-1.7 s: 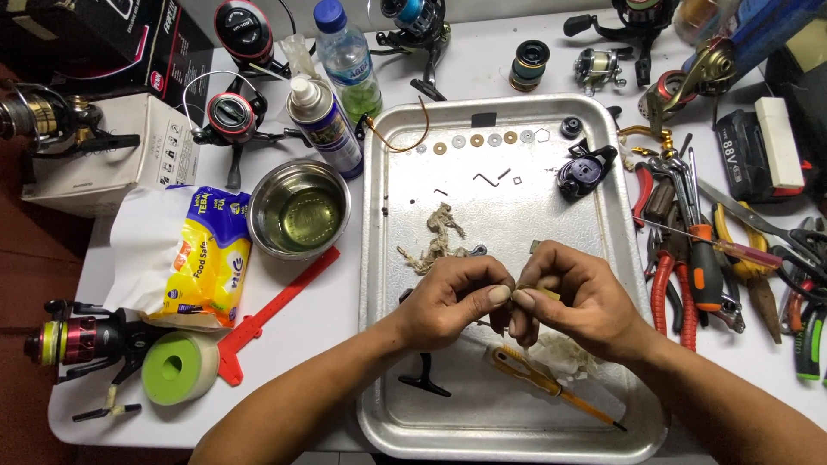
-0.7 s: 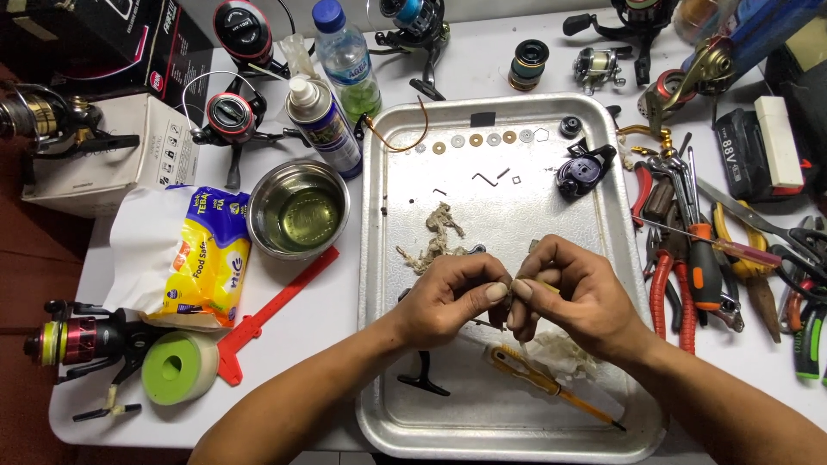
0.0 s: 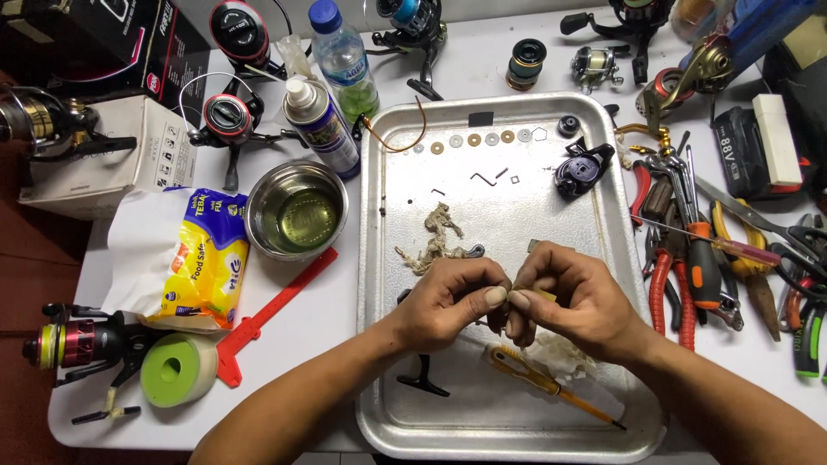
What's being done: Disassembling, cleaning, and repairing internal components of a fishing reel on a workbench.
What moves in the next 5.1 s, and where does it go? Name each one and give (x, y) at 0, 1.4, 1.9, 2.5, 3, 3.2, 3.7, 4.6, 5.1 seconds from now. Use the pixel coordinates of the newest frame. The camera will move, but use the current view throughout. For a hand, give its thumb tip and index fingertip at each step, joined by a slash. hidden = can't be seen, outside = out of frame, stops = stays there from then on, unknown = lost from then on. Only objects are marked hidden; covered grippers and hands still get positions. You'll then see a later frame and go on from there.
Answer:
small folded sandpaper piece: (543, 294) (542, 291) (545, 285) (545, 290) (513, 292) (513, 287) (543, 287) stops

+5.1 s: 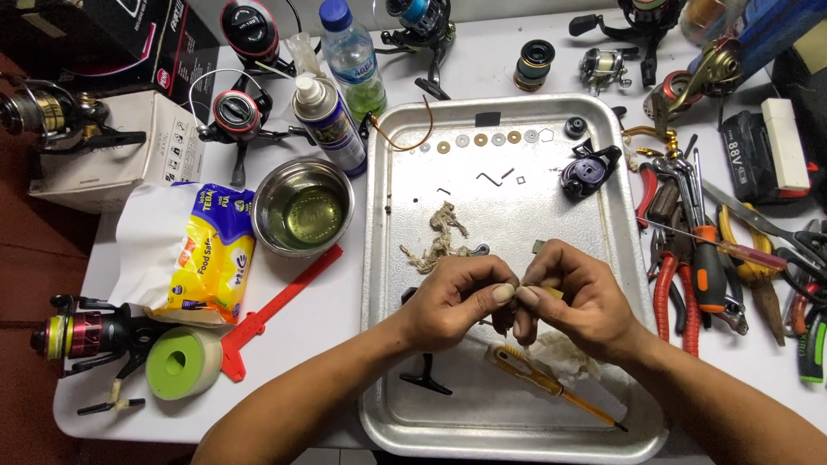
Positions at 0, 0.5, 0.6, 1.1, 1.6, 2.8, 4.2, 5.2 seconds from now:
small folded sandpaper piece: (550, 292) (521, 288) (548, 282) (543, 288) (517, 294) (516, 296) (514, 291) (520, 285)
left hand: (514, 287)/(523, 305) (513, 283)/(522, 302) (512, 281)/(521, 297) (507, 285)/(513, 297) (507, 290)/(510, 299) (508, 298)/(506, 306) (506, 290)/(509, 301) (506, 287)/(512, 295)

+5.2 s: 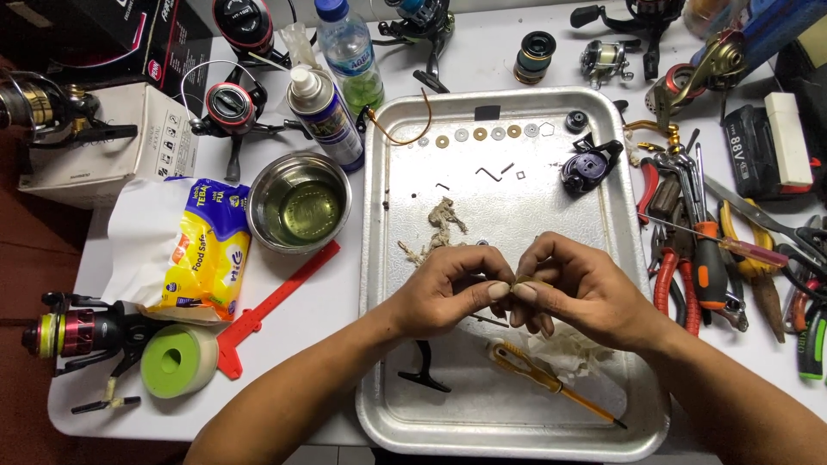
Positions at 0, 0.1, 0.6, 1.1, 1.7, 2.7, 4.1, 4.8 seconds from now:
right hand: (521, 291)/(517, 282) (522, 291)/(518, 285) (522, 290)/(520, 286) (521, 293)/(519, 295) (518, 298)/(519, 298) (518, 295)/(521, 300) (515, 292)/(516, 296) (520, 287)/(518, 290)

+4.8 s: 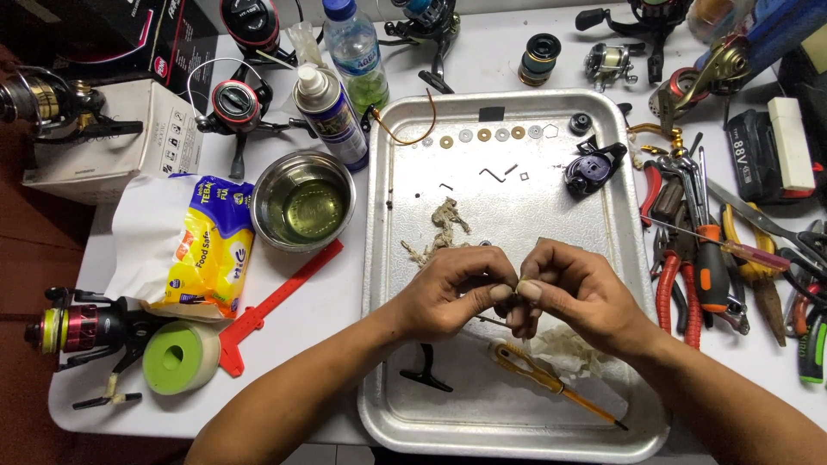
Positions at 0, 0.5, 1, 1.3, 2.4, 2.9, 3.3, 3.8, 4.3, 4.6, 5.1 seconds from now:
small folded sandpaper piece: (519, 287) (517, 284) (527, 293) (520, 299) (523, 305) (523, 308) (531, 287) (517, 296) (518, 302) (516, 304) (525, 304)
small metal reel part: (513, 291) (511, 290) (504, 289) (514, 302) (518, 308) (519, 310) (521, 313) hidden hidden hidden (516, 311)
left hand: (507, 284)/(515, 294) (508, 285)/(514, 293) (502, 286)/(505, 299) (509, 294)/(511, 308) (519, 300)/(520, 314) (517, 301)/(520, 315) (515, 300)/(520, 310) stops
right hand: (523, 287)/(521, 290) (521, 284)/(519, 286) (531, 292)/(528, 292) (524, 301)/(522, 293) (523, 304)/(523, 297) (522, 307)/(523, 297) (539, 287)/(534, 281) (524, 299)/(519, 290) (517, 307)/(515, 295) (517, 307)/(516, 294) (531, 305)/(529, 292)

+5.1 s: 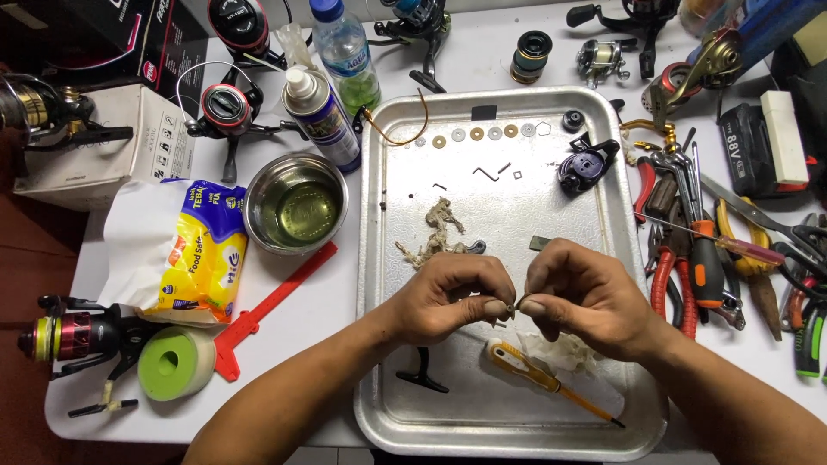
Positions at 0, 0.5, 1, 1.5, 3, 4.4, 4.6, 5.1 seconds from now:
right hand: (526, 305)/(524, 292) (519, 305)/(515, 298) (518, 311)/(516, 311) (515, 313)/(519, 315) (517, 308)/(518, 307) stops

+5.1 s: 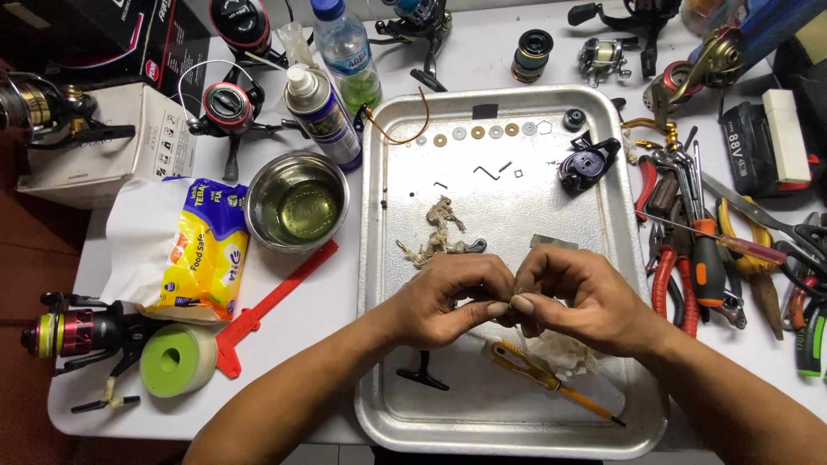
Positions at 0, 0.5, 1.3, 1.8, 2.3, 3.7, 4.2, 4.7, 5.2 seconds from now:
small folded sandpaper piece: (513, 300) (513, 299) (514, 296) (515, 294) (514, 293) (514, 292) (513, 291) (514, 289) (515, 282)
small metal reel part: (509, 307) (509, 305) (510, 303) (511, 300) (511, 300) (510, 298) (509, 297) stops
left hand: (509, 307)/(509, 313) (510, 303)/(509, 308) (511, 301)/(508, 307) (510, 297)/(506, 305) (511, 296)/(507, 305) (508, 297)/(505, 305) (509, 294)/(506, 301) (507, 292)/(506, 300) (507, 287)/(509, 293)
right hand: (516, 303)/(519, 304) (517, 302)/(520, 301) (517, 300)/(521, 298) (518, 298)/(521, 297) (519, 297)/(522, 296) (517, 296)/(521, 295) (517, 295)/(520, 294) (516, 292)/(517, 293) (522, 281)/(518, 278)

